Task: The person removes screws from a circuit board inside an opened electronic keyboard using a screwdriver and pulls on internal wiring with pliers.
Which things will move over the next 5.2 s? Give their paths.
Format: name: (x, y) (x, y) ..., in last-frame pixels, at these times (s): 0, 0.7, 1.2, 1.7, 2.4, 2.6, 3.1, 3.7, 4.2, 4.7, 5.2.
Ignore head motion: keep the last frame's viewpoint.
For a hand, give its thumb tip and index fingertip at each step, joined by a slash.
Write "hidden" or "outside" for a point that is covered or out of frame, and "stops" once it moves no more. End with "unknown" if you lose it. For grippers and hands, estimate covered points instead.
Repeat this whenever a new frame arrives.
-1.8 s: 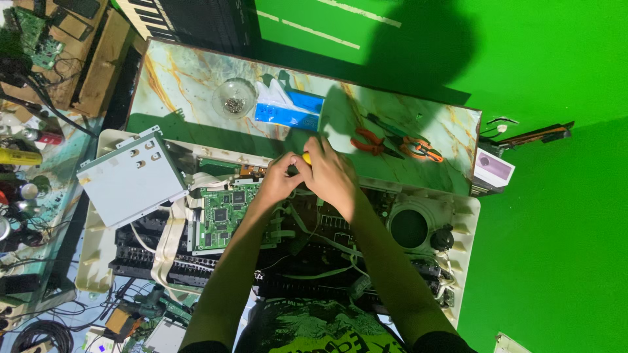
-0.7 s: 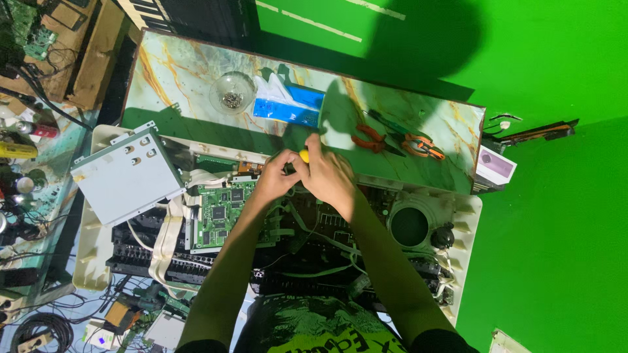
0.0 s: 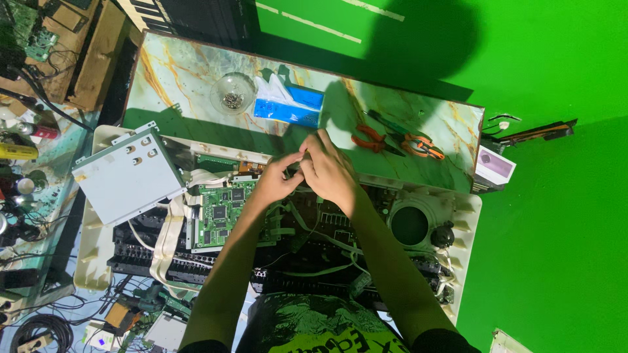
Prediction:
red screwdriver with yellow cap: (301, 160) (300, 158) (305, 159) (325, 165) (331, 206) (333, 205) (313, 227) (312, 234) (312, 227) stops
left hand: (303, 173)/(305, 153) (304, 172)/(304, 157) (308, 170)/(304, 154) (289, 163)/(290, 158) (289, 186)/(290, 176) (295, 200)/(298, 184) (291, 211)/(293, 207) (297, 204)/(293, 191) (296, 190)/(284, 174) stops
right hand: (307, 157)/(307, 149) (296, 161)/(297, 147) (301, 162)/(301, 147) (323, 159)/(326, 146) (355, 212)/(358, 207) (356, 211)/(356, 207) (323, 241)/(327, 234) (315, 225)/(315, 220) (313, 180)/(304, 172) (307, 178)/(302, 170) (305, 175)/(301, 168)

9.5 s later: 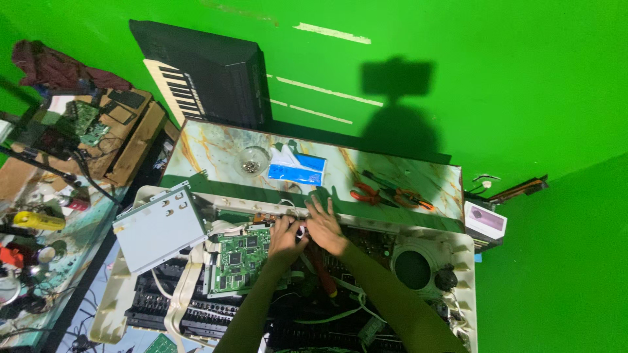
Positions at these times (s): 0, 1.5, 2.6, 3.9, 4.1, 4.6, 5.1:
clear bowl of screws: (252, 161) (252, 161) (252, 161) (263, 183) (261, 183) (259, 181) (255, 172)
left hand: (306, 240)/(303, 224) (307, 236)/(303, 223) (275, 220)/(273, 214) (244, 183)/(245, 178) (250, 186)/(246, 182) (254, 179)/(250, 168) (271, 214)/(267, 201)
right hand: (311, 229)/(314, 227) (307, 232)/(309, 223) (293, 220)/(296, 216) (268, 180)/(267, 175) (268, 184)/(266, 180) (262, 183)/(257, 171) (283, 215)/(283, 199)

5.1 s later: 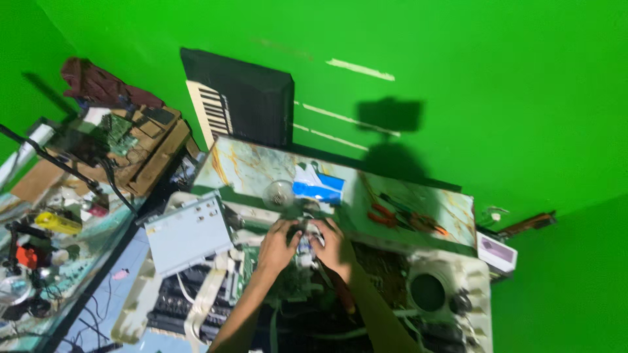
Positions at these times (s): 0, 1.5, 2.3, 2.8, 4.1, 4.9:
red screwdriver with yellow cap: (341, 290) (349, 289) (357, 292) (364, 287) (332, 275) (320, 287)
green circuit board on metal bracket: (279, 275) (279, 275) (279, 275) (279, 275) (266, 271) (267, 273)
left hand: (299, 233)/(296, 221) (340, 314)/(348, 301) (347, 273)/(340, 240) (343, 258)/(340, 251) (316, 267)/(316, 254) (311, 270)/(302, 252)
right hand: (311, 234)/(311, 219) (344, 317)/(357, 303) (361, 314)/(359, 303) (366, 311)/(363, 305) (335, 296)/(334, 281) (321, 313)/(324, 293)

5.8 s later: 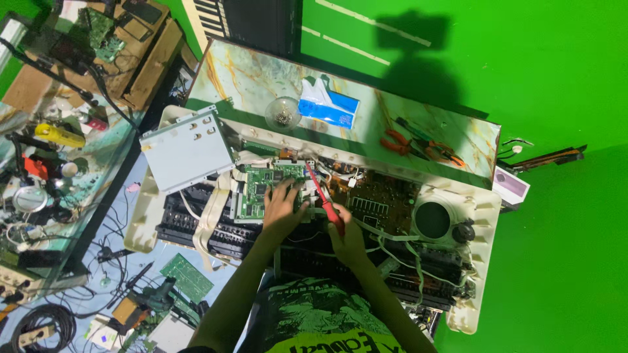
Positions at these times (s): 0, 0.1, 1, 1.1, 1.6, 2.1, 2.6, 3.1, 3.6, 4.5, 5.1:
red screwdriver with yellow cap: (327, 203) (318, 201) (300, 199) (303, 200) (299, 207) (291, 210) (292, 203) (297, 168) (296, 159) (312, 146) (316, 137)
left hand: (308, 204)/(301, 182) (297, 203)/(288, 189) (251, 207)/(236, 191) (247, 208)/(234, 194) (248, 214)/(236, 205) (250, 212)/(241, 203) (274, 200)/(266, 192) (278, 166)/(276, 161) (279, 157)/(280, 150) (293, 168)/(297, 158) (293, 167)/(295, 161)
right hand: (330, 225)/(336, 207) (325, 223)/(331, 202) (302, 213)/(310, 207) (304, 215)/(312, 209) (301, 221)/(312, 217) (303, 223)/(311, 217) (304, 220)/(311, 210) (307, 184)/(312, 174) (294, 168)/(301, 155) (306, 147)/(314, 141) (306, 138)/(315, 132)

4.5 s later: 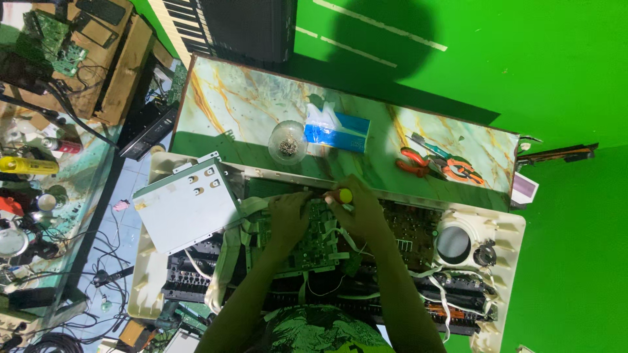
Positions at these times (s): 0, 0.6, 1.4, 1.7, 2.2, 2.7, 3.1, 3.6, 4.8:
red screwdriver with yellow cap: (336, 196) (337, 182) (336, 185) (339, 185) (336, 190) (335, 183) (330, 181) stops
left hand: (308, 205)/(310, 193) (307, 204)/(308, 197) (302, 189)/(304, 182) (305, 190)/(306, 182) (325, 204)/(320, 201) stops
right hand: (328, 198)/(337, 190) (326, 185)/(335, 176) (327, 191)/(334, 181) (332, 193)/(337, 180) (330, 198)/(334, 187) (325, 191)/(329, 178) (321, 187)/(326, 175) stops

